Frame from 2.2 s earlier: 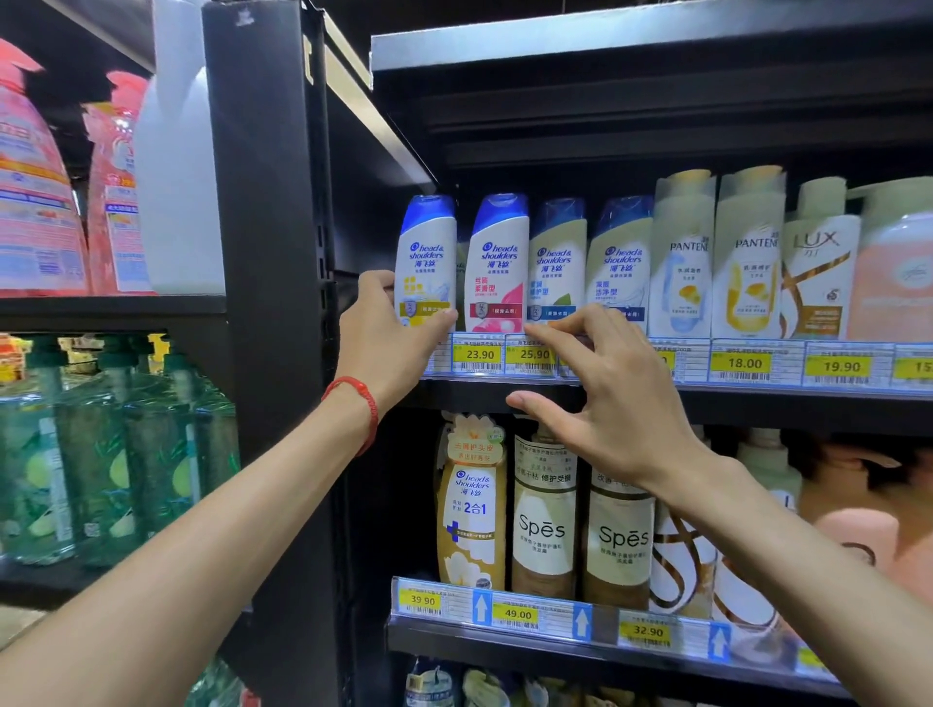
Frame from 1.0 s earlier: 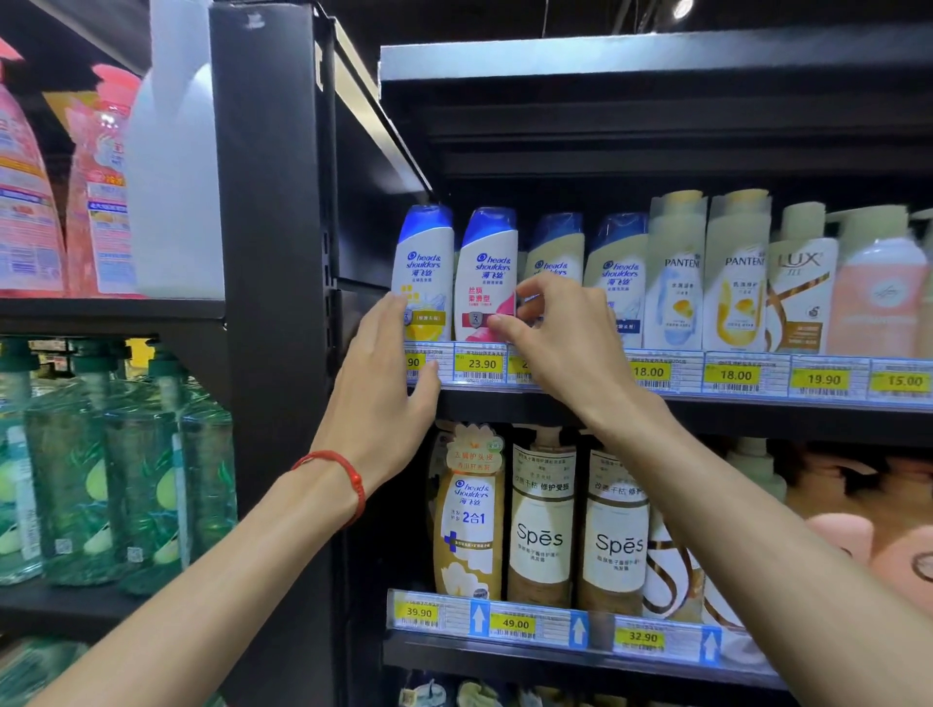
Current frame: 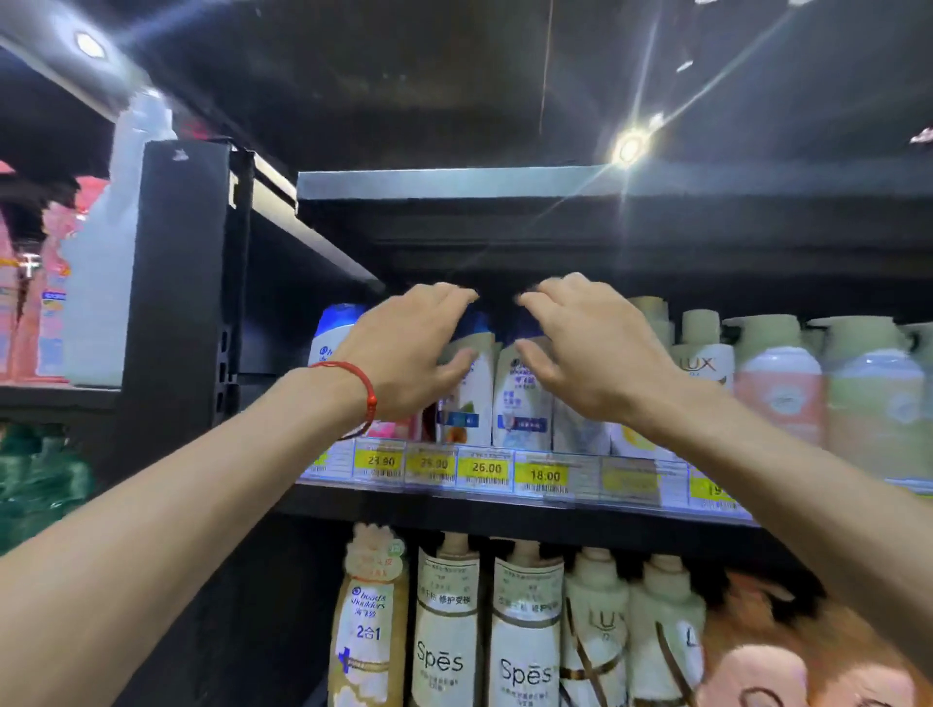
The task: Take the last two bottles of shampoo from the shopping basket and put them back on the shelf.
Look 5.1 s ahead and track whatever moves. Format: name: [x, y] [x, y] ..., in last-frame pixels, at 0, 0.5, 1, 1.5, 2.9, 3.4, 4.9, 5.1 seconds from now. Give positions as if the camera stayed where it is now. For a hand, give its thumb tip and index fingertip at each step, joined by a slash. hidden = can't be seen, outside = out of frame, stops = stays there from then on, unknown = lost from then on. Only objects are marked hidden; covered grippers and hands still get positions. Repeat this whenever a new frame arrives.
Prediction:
white Head & Shoulders bottle with green leaf label: [466, 383] [462, 380] [461, 379] [462, 378] [455, 358] stops
white Head & Shoulders bottle with blue label: [522, 385] [520, 383] [523, 381] [524, 381] [531, 403] stops
Pantene bottle with blue drop: [580, 426] [580, 426] [580, 426] [580, 426] [602, 379] [598, 376] stops
Pantene bottle with yellow drop: [644, 332] [644, 332] [644, 332] [644, 332] [641, 382] [646, 378] [653, 378] [653, 378]
left hand: [475, 344]/[472, 286] [487, 338]/[484, 297] [489, 313]/[485, 298] [482, 307]/[480, 296] [614, 321]/[585, 296] [611, 311]/[597, 292] [571, 557]/[569, 496] [538, 640]/[541, 572]
right hand: [519, 336]/[522, 297] [515, 336]/[516, 301] [529, 317]/[522, 296] [529, 315]/[525, 300] [659, 302]/[658, 302] [646, 294]/[646, 293] [658, 593]/[660, 524] [667, 668]/[669, 588]

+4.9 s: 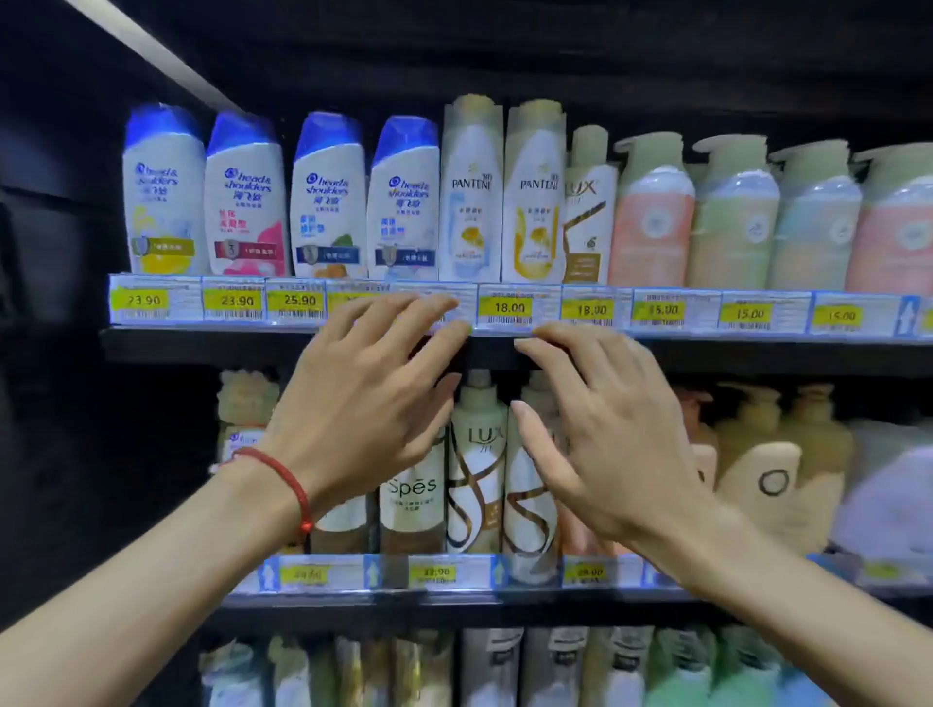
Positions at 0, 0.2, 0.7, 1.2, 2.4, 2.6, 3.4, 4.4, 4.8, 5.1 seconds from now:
blue Head & Shoulders pump bottle: [233, 678] [233, 678] [233, 678] [233, 678] [233, 678] [230, 692] outside [220, 695] [222, 695] [203, 706]
left hand: [444, 378]/[446, 325] [414, 455]/[420, 399] [353, 610]/[345, 545] outside/[234, 634] outside/[195, 678] outside/[204, 676] outside/[207, 695] outside/[189, 688] outside/[179, 689] outside
right hand: [524, 403]/[532, 345] [526, 460]/[535, 399] [447, 611]/[474, 542] [367, 686]/[405, 598] outside outside outside outside/[331, 680] outside/[336, 678] outside/[332, 673]

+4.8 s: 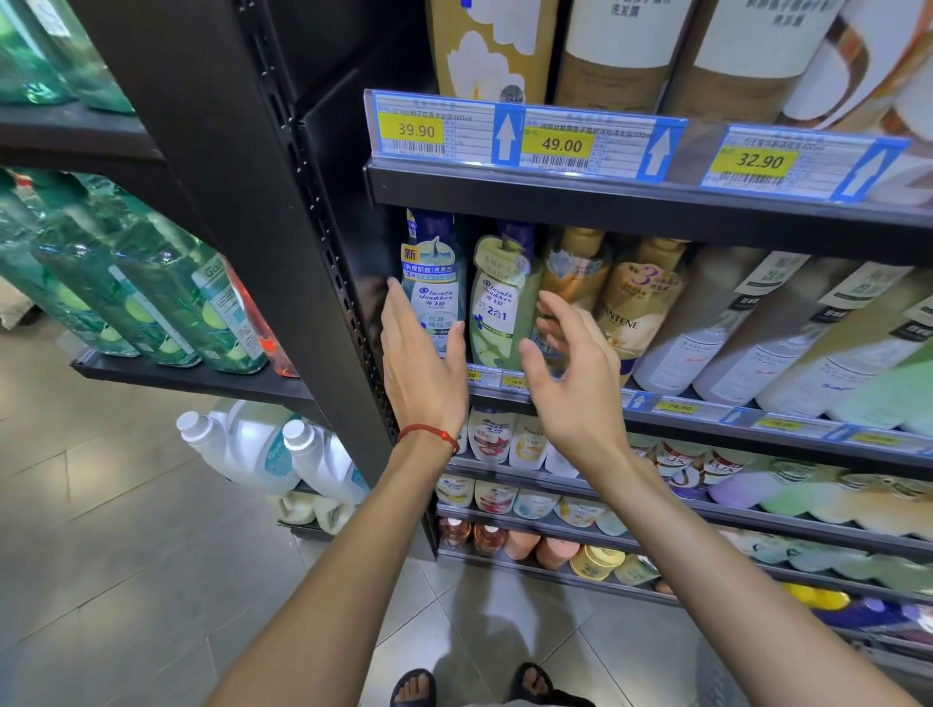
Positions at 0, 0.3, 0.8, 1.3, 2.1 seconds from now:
left hand: [453, 319]/[387, 277] [468, 341]/[448, 299] [509, 307]/[469, 244] [506, 317]/[469, 260] [474, 348]/[466, 277]
right hand: [529, 340]/[544, 293] [539, 329]/[544, 286] [556, 318]/[549, 277] [555, 322]/[546, 278] [541, 336]/[542, 279]

